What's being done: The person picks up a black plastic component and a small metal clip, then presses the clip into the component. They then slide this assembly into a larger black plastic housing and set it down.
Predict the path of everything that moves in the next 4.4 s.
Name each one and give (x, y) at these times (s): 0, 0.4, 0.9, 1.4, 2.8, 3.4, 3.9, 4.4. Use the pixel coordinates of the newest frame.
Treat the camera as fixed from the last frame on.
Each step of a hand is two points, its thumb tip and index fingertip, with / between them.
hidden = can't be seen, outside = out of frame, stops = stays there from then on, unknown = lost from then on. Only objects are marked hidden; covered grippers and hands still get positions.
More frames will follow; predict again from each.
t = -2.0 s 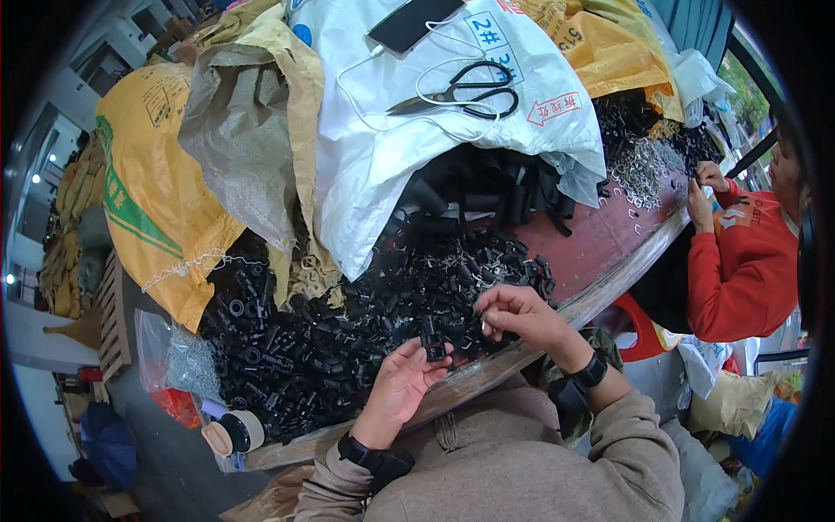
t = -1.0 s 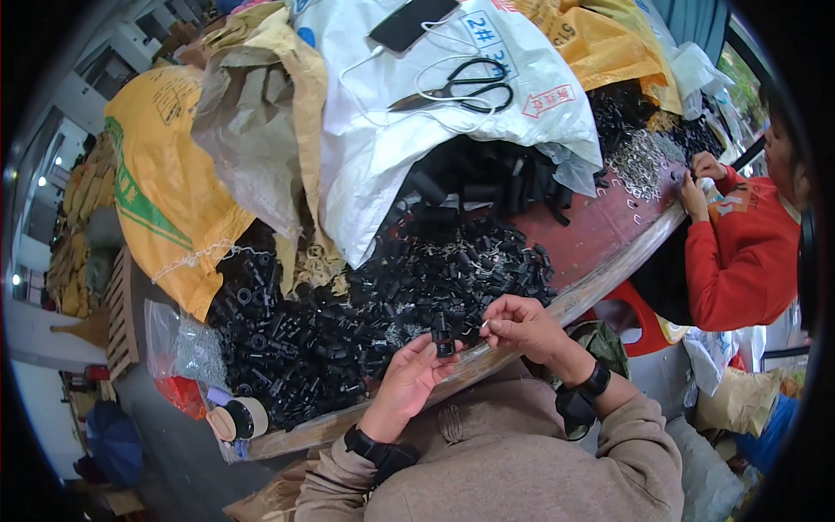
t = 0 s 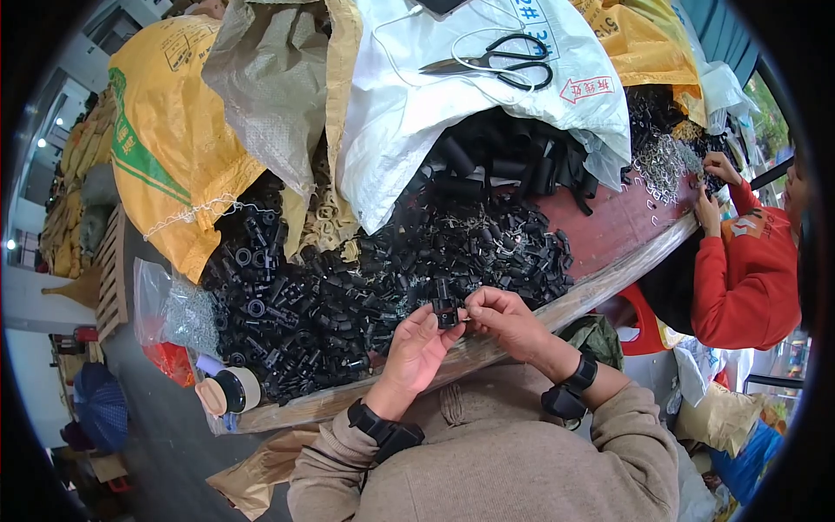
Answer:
black plastic inner component: (445, 304) (442, 307) (447, 313) (456, 322) (369, 340) (380, 323) (405, 298) (411, 302)
beige plastic insert: hidden hidden hidden hidden hidden (410, 321) (427, 305) (442, 292)
left hand: (429, 317)/(447, 303) (429, 320)/(447, 308) (430, 326)/(450, 313) (439, 332)/(454, 319) (359, 343)/(368, 331) (375, 333)/(382, 314) (400, 314)/(406, 297) (407, 314)/(412, 301)
right hand: (473, 306)/(472, 313) (475, 308)/(475, 316) (476, 309)/(475, 316) (476, 323)/(481, 322) (367, 264)/(365, 255) (404, 306)/(416, 312) (426, 290)/(429, 292) (448, 285)/(447, 286)

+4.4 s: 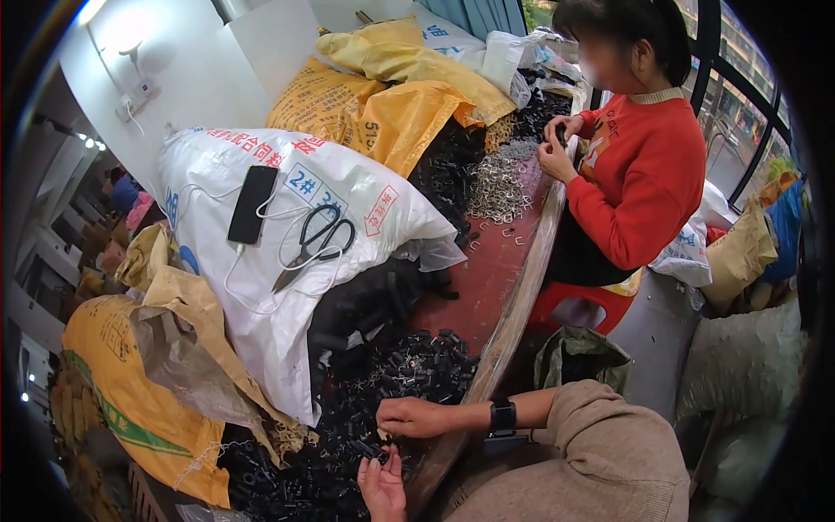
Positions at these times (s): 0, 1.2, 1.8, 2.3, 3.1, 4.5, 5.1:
black plastic inner component: (372, 452) (387, 461) (386, 456) (383, 460) (385, 441) (389, 444) (385, 451)
beige plastic insert: (384, 435) (390, 464) (391, 461) (390, 466) (390, 445) (392, 446) (388, 455)
left hand: (374, 461)/(373, 450) (383, 467)/(387, 455) (385, 463)/(390, 454) (385, 470)/(388, 460) (384, 450)/(387, 439) (387, 445)/(393, 438) (379, 454)/(379, 445)
right hand: (383, 428)/(386, 427) (459, 364)/(456, 355) (421, 348)/(417, 338) (421, 363)/(419, 357) (411, 391)/(415, 397) (397, 315)/(395, 291) (416, 352)/(411, 329)

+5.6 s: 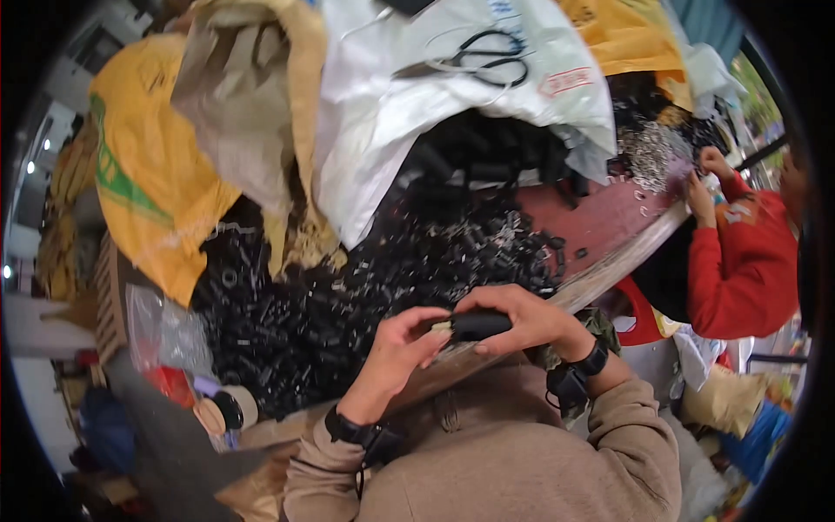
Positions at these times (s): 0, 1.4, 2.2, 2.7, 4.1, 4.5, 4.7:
black cylindrical housing: (480, 325) (481, 347) (477, 376) (518, 380) hidden hidden hidden
black plastic inner component: hidden hidden hidden hidden (307, 290) (358, 320) (388, 324)
left hand: (442, 331)/(444, 315) (456, 331)/(457, 309) (445, 297)/(476, 293) (460, 314)/(485, 305) (314, 294)/(299, 284) (354, 325)/(355, 303) (384, 334)/(390, 315)
right hand: (482, 350)/(465, 320) (494, 364)/(447, 306) (495, 370)/(452, 352) (530, 376)/(493, 362) (430, 322)/(439, 311) (440, 304)/(440, 299) (442, 303)/(439, 297)

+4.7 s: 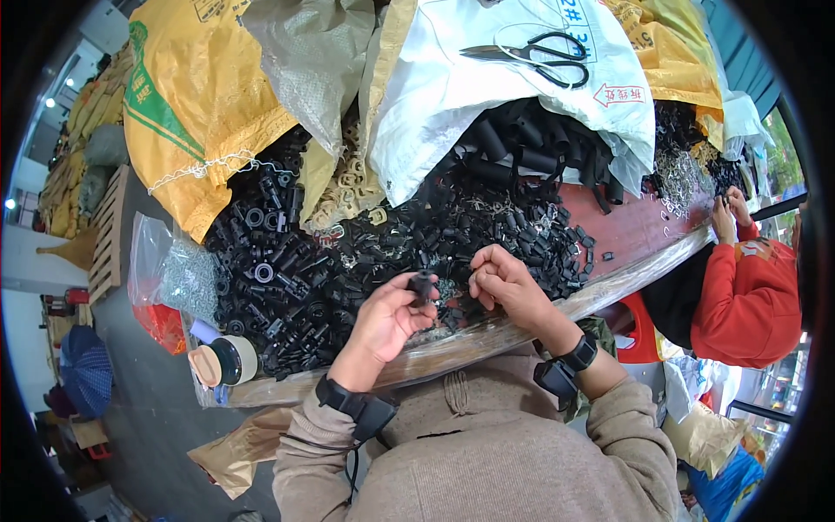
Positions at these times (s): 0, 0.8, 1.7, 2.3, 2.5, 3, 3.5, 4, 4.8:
black plastic inner component: (421, 287) (428, 295) (434, 296) (467, 289) (469, 292) (471, 317) (470, 306) (470, 294) (471, 288)
small metal clip: hidden hidden hidden hidden hidden hidden hidden (528, 236) (484, 295)
left hand: (416, 297)/(425, 279) (449, 292)/(444, 296) (450, 293)/(449, 296) (451, 292)/(466, 276) (452, 295)/(463, 284) (469, 323)/(476, 307) unknown
right hand: (478, 275)/(476, 269) (455, 297)/(452, 281) (466, 304)/(465, 297) (479, 305)/(481, 302) (477, 307)/(478, 304) (480, 328)/(491, 323) (520, 214)/(521, 207) (534, 236)/(535, 244) (488, 296)/(488, 298)

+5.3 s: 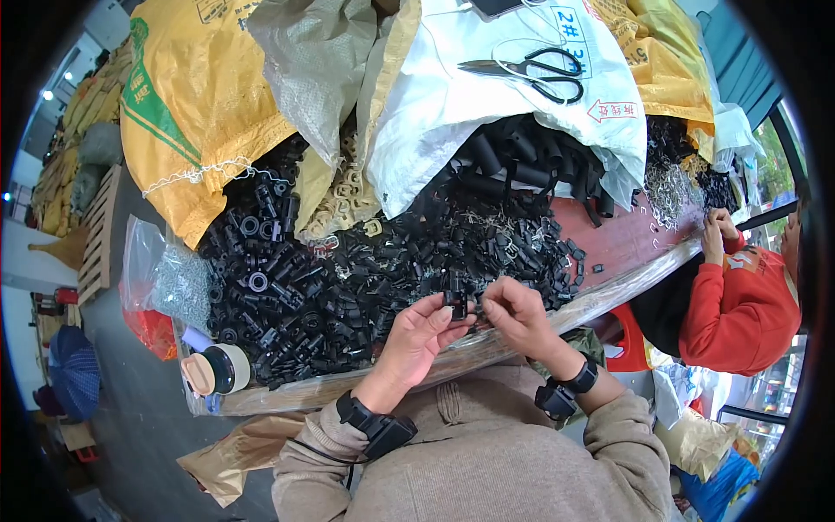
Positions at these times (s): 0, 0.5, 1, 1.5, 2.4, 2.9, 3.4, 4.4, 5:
black plastic inner component: (457, 295) (470, 318) (465, 316) (395, 227) (417, 286) (448, 305) (460, 312) hidden (475, 296)
small metal clip: (480, 307) (473, 324) hidden hidden hidden hidden hidden hidden hidden
beige plastic insert: hidden hidden hidden hidden (443, 308) (462, 313) (461, 325) hidden (476, 301)
left hand: (448, 310)/(456, 296) (457, 323)/(466, 312) (455, 325)/(464, 318) (401, 243)/(388, 229) (402, 295)/(419, 289) (439, 317)/(444, 304) (451, 324)/(460, 318) unknown
right hand: (485, 304)/(490, 303) (486, 326)/(487, 321) (474, 335)/(480, 323) (477, 321)/(481, 313) (453, 317)/(452, 302) (474, 308)/(473, 307) (488, 309)/(492, 298) (591, 267)/(595, 262) (494, 307)/(490, 287)

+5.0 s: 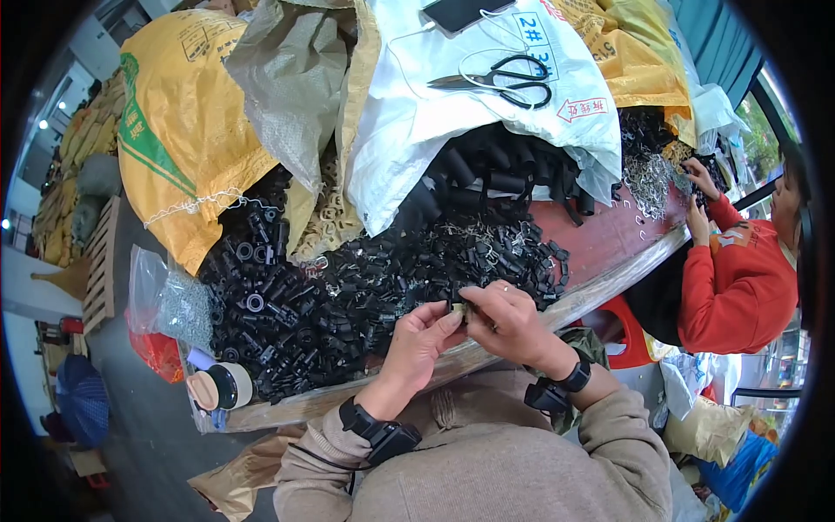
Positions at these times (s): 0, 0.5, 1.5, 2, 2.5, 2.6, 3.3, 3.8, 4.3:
black plastic inner component: (457, 304) (453, 311) (435, 318) (436, 317) (433, 308) (429, 306) (448, 324) (449, 335) hidden
beige plastic insert: (458, 309) (455, 316) (438, 318) (439, 317) (436, 308) (432, 307) (451, 324) (452, 333) hidden
black cylindrical housing: hidden hidden hidden (500, 216) (554, 227) (533, 228) (487, 324) (482, 339) (461, 334)
left hand: (454, 313)/(459, 305) (452, 319)/(456, 310) (430, 314)/(441, 320) (431, 315)/(435, 307) (426, 306)/(434, 298) (425, 303)/(432, 295) (450, 330)/(455, 317) (454, 338)/(455, 323) (446, 342)/(438, 308)
right hand: (475, 313)/(468, 295) (469, 329)/(464, 302) (475, 209)/(479, 192) (509, 229)/(521, 204) (571, 203)/(547, 206) (559, 205)/(536, 211) (482, 345)/(472, 307) (472, 356)/(471, 324) (457, 352)/(456, 319)

